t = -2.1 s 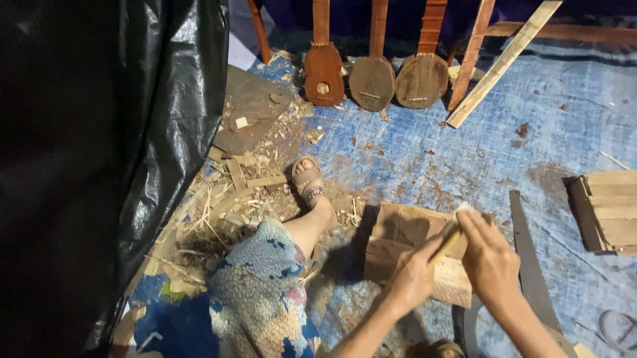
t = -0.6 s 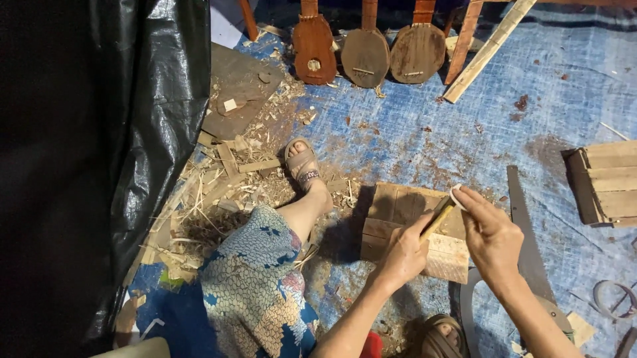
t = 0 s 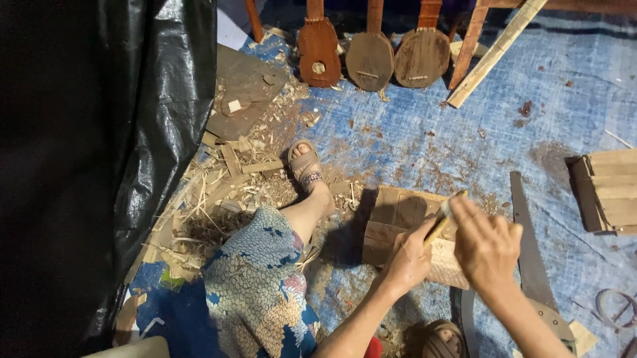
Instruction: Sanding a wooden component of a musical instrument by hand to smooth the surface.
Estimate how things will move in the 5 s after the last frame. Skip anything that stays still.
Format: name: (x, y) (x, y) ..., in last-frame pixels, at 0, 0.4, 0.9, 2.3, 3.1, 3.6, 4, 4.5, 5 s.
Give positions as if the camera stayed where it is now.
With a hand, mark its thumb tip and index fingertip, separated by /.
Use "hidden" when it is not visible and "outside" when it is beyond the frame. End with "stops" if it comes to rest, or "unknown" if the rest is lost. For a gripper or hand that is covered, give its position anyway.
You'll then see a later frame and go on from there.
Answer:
thin oval wooden board: (439, 227) (440, 228) (440, 228) (438, 226) (453, 230) (449, 213) (454, 220) (444, 225) (460, 222)
small piece of sandpaper: (447, 207) (446, 208) (442, 210) (447, 202) (459, 196) (512, 211) (534, 217) (562, 216) (489, 212)
left hand: (428, 246)/(440, 216) (427, 248)/(441, 219) (427, 248)/(440, 226) (428, 243)/(442, 213) (434, 252)/(451, 221) (431, 235)/(445, 207) (436, 236)/(450, 212) (434, 224)/(447, 203) (449, 232)/(464, 221)
right hand: (464, 211)/(458, 195) (462, 210)/(458, 195) (464, 214)/(452, 199) (468, 211)/(457, 188) (480, 199)/(472, 183) (512, 220)/(511, 212) (538, 227)/(537, 215) (564, 229)/(560, 213) (500, 225)/(493, 197)

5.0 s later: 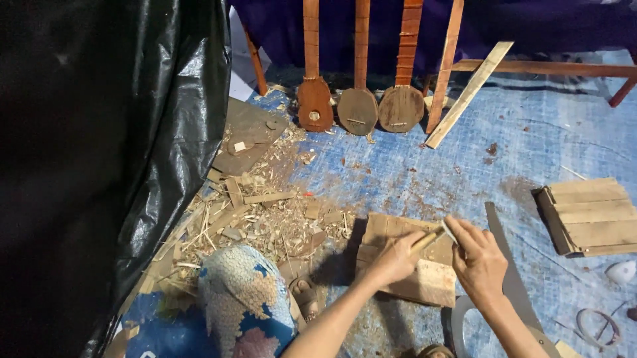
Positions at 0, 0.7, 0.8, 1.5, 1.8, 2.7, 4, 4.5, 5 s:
thin oval wooden board: (427, 241) (429, 241) (426, 243) (426, 241) (422, 234) (416, 239) (404, 222) (416, 225) (421, 236)
small piece of sandpaper: (448, 230) (441, 226) (427, 230) (442, 223) (458, 219) (427, 227) (491, 224) (449, 214) (436, 215)
left hand: (418, 249)/(430, 239) (416, 256)/(431, 232) (418, 256)/(424, 250) (410, 260)/(428, 227) (406, 255)/(419, 224) (409, 252)/(420, 234) (379, 224)/(377, 215) (408, 248)/(414, 224) (410, 254)/(420, 222)
right hand: (458, 241)/(449, 216) (455, 237)/(445, 217) (443, 240)/(434, 225) (451, 237)/(445, 215) (465, 245)/(460, 219) (442, 240)/(428, 218) (494, 235)/(492, 215) (457, 231)/(449, 208) (443, 231)/(439, 209)

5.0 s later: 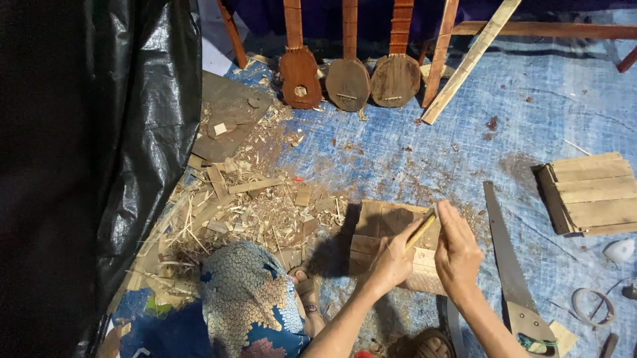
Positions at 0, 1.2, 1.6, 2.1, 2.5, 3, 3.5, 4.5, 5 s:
small piece of sandpaper: (437, 210) (422, 217) (425, 214) (428, 212) (430, 209) (431, 206) (427, 210) (452, 210) (425, 218)
left hand: (408, 250)/(419, 216) (405, 251)/(416, 221) (404, 249)/(412, 217) (404, 253)/(414, 221) (400, 253)/(407, 224) (408, 254)/(418, 217) stops
right hand: (444, 227)/(440, 203) (433, 233)/(426, 209) (436, 230)/(427, 203) (432, 233)/(423, 208) (430, 236)/(422, 210) (436, 234)/(426, 206) (430, 232)/(423, 211) (456, 216)/(465, 216) (440, 225)/(425, 204)

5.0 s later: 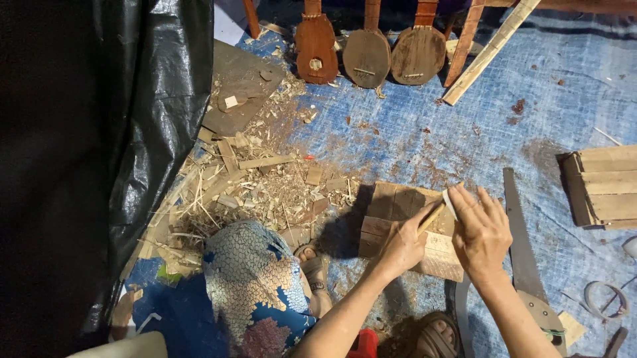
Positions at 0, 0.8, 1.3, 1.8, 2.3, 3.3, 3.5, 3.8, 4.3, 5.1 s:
left hand: (426, 233)/(441, 204) (420, 239)/(429, 215) (418, 237)/(436, 209) (419, 237)/(436, 204) (428, 238)/(441, 212) (425, 237)/(435, 206) (421, 235)/(432, 206) (422, 235)/(430, 207) (421, 235)/(430, 204) (425, 238)/(434, 203)
right hand: (464, 211)/(451, 188) (464, 214)/(446, 198) (463, 220)/(454, 200) (453, 211)/(448, 199) (462, 208)/(451, 194) (455, 207)/(449, 188) (448, 211)/(440, 192) (450, 210)/(442, 190) (446, 211)/(437, 192) (455, 208)/(446, 187)

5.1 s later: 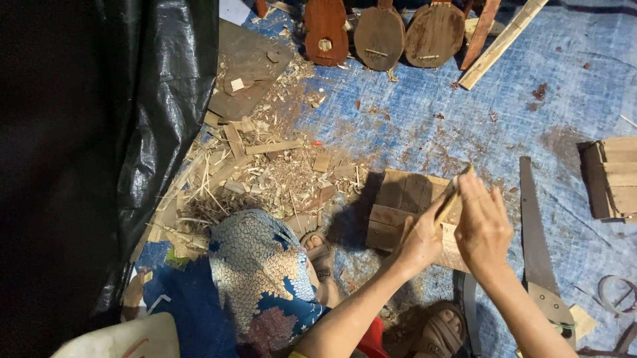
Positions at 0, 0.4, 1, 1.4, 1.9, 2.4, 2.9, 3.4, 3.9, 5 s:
thin oval wooden board: (447, 205) (438, 196) (448, 200) (444, 205) (442, 205) (445, 205) (446, 209) (454, 198) (436, 205) (432, 187)
small piece of sandpaper: (457, 183) (442, 191) (453, 195) (454, 191) (451, 191) (457, 186) (462, 188) (515, 179) (537, 193) (565, 193)
left hand: (437, 228)/(448, 192) (424, 222)/(436, 202) (433, 223)/(446, 199) (435, 224)/(441, 198) (434, 225)/(443, 201) (434, 224)/(452, 196) (434, 228)/(455, 194) (430, 225)/(445, 192) (412, 209)/(414, 193) (403, 192)/(398, 179)
right hand: (471, 198)/(461, 175) (452, 206)/(441, 183) (472, 203)/(459, 187) (469, 203)/(456, 181) (465, 200)/(454, 181) (473, 196)/(462, 178) (479, 202)/(467, 180) (515, 190)/(513, 174) (546, 199)/(548, 184) (579, 199)/(580, 181)

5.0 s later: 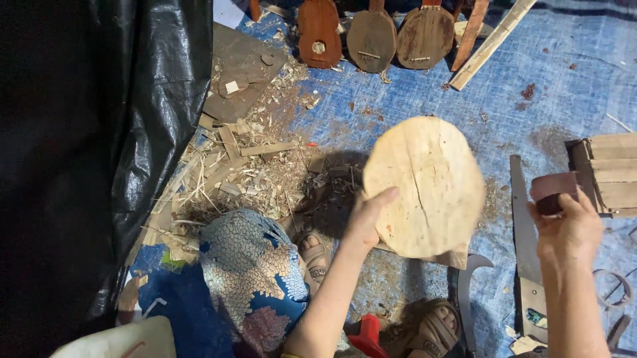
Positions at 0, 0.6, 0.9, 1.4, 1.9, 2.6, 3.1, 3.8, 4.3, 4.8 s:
thin oval wooden board: (424, 187) (433, 202) (438, 205) (442, 214) (444, 212) (438, 207) (441, 201) (444, 199) (434, 199) (436, 198)
small piece of sandpaper: (553, 192) (445, 178) (452, 180) (461, 195) (463, 190) (453, 192) (493, 185) (487, 194) (454, 180) (453, 171)
left hand: (396, 192)/(391, 179) (420, 220)/(436, 192) (428, 223)/(440, 198) (417, 230)/(450, 206) (418, 232)/(450, 202) (416, 227)/(439, 192) (417, 224)/(435, 194) (418, 222)/(436, 193) (421, 221)/(436, 196) (425, 221)/(440, 189)
right hand: (567, 198)/(568, 180) (460, 185)/(446, 170) (467, 187)/(452, 176) (473, 195)/(459, 190) (475, 206)/(464, 187) (463, 209)/(455, 188) (497, 197)/(493, 177) (494, 200)/(490, 186) (462, 189)/(454, 170) (460, 182)/(454, 160)

